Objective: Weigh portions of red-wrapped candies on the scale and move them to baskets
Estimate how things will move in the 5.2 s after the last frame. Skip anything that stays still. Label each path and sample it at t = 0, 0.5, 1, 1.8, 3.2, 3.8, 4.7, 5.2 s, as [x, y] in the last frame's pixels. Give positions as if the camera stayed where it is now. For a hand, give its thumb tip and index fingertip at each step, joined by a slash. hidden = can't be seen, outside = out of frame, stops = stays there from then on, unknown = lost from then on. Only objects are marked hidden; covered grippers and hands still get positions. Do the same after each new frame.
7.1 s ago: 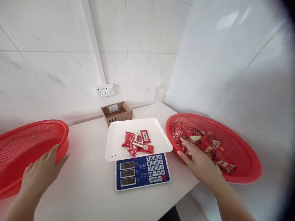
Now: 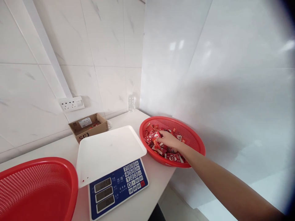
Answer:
orange-red candy with yellow lettering: [155, 142] [133, 142] [111, 159] [111, 159] [111, 159] [112, 160] [92, 203] outside
dark red patterned candy with white edge: [156, 135] [134, 133] [114, 153] stops
dark red candy with large white emblem: hidden hidden hidden hidden [94, 159] [98, 171] [105, 162] [105, 162]
red candy packet with cream stripe: hidden hidden hidden hidden [126, 144] [123, 149] [119, 156] [112, 158]
right hand: [158, 140]/[156, 138] [133, 138]/[131, 135] [123, 152]/[118, 141] [158, 147]/[149, 131] [122, 146]/[122, 135] [117, 159]/[112, 146] [128, 157]/[120, 153] outside/[109, 220]

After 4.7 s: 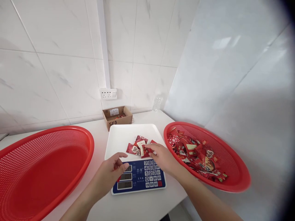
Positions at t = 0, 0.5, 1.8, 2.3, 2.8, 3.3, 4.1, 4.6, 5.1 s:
orange-red candy with yellow lettering: [119, 178] [143, 207] hidden [148, 151] stops
dark red candy with large white emblem: [133, 149] [133, 149] [133, 149] [133, 149] [133, 149] [133, 149] [129, 146] [90, 169] [24, 209]
red candy packet with cream stripe: [142, 148] [139, 147] [139, 147] [139, 147] [139, 147] [139, 147] [134, 146] [57, 152] [31, 185]
left hand: [129, 161]/[128, 158] [145, 206]/[140, 180] [131, 198]/[135, 194] outside outside [135, 151]/[137, 146] [138, 148]/[134, 141] [75, 149]/[69, 143] [144, 155]/[144, 137]
right hand: [151, 152]/[144, 146] [139, 219]/[132, 197] [133, 146]/[136, 136] [184, 167]/[184, 157] [189, 172]/[187, 164] [187, 173]/[186, 163] [188, 178]/[188, 164] unknown

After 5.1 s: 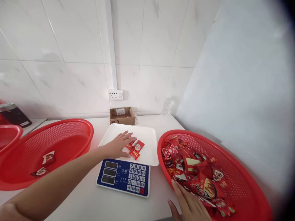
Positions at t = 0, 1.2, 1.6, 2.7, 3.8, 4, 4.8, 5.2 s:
orange-red candy with yellow lettering: [134, 154] [110, 140] [117, 140] hidden hidden hidden hidden [52, 158]
dark red patterned candy with white edge: hidden [110, 129] [116, 129] hidden hidden hidden hidden [59, 138]
red candy with round logo: [138, 146] [137, 149] [136, 143] [128, 151] [74, 143] stops
large red and yellow candy packet: hidden hidden hidden hidden hidden hidden [177, 150] [123, 148]
left hand: [130, 156]/[136, 139] [114, 133]/[114, 128] [119, 133]/[119, 128] [121, 133]/[128, 135] unknown
right hand: [168, 202]/[170, 182] [133, 150]/[138, 141] [129, 143]/[130, 141] [122, 132]/[125, 129] [176, 180]/[167, 164] [174, 178]/[164, 163] [177, 147]/[174, 138] [120, 146]/[124, 136]

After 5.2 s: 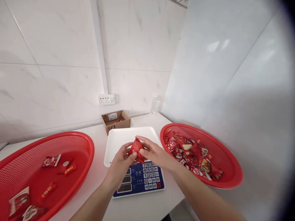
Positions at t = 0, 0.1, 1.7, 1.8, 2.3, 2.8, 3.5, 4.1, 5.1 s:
large red and yellow candy packet: [137, 150] [133, 150] [130, 143] stops
dark red candy with white lettering: hidden hidden hidden hidden hidden hidden [164, 144] [115, 154] hidden
red candy with white rectangular label: hidden hidden hidden hidden hidden hidden [171, 135] [146, 149] [135, 153]
left hand: [137, 149]/[134, 142] [132, 151]/[128, 143] [141, 164]/[139, 151] [141, 164]/[138, 151] [142, 169]/[141, 157] [138, 164]/[137, 155] [148, 158]/[144, 147] [119, 152]/[117, 144] [134, 158]/[135, 149]
right hand: [139, 149]/[135, 138] [135, 150]/[133, 143] [187, 155]/[184, 140] [186, 152]/[183, 140] [175, 160]/[175, 157] unknown

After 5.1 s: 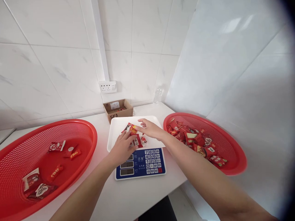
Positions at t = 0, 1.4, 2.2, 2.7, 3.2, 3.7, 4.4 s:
orange-red candy with yellow lettering: hidden hidden hidden hidden hidden [148, 129] [136, 133]
left hand: [136, 146]/[138, 137] [123, 150]/[122, 144] [123, 162]/[122, 155] [124, 164]/[123, 158] [127, 166]/[126, 160] [130, 164]/[131, 158] [113, 156]/[113, 149]
right hand: [136, 127]/[138, 121] [148, 135]/[144, 128] [186, 150]/[181, 145] [177, 147]/[175, 143] [176, 138]/[175, 133] [149, 133]/[143, 129] [177, 150]/[174, 142]

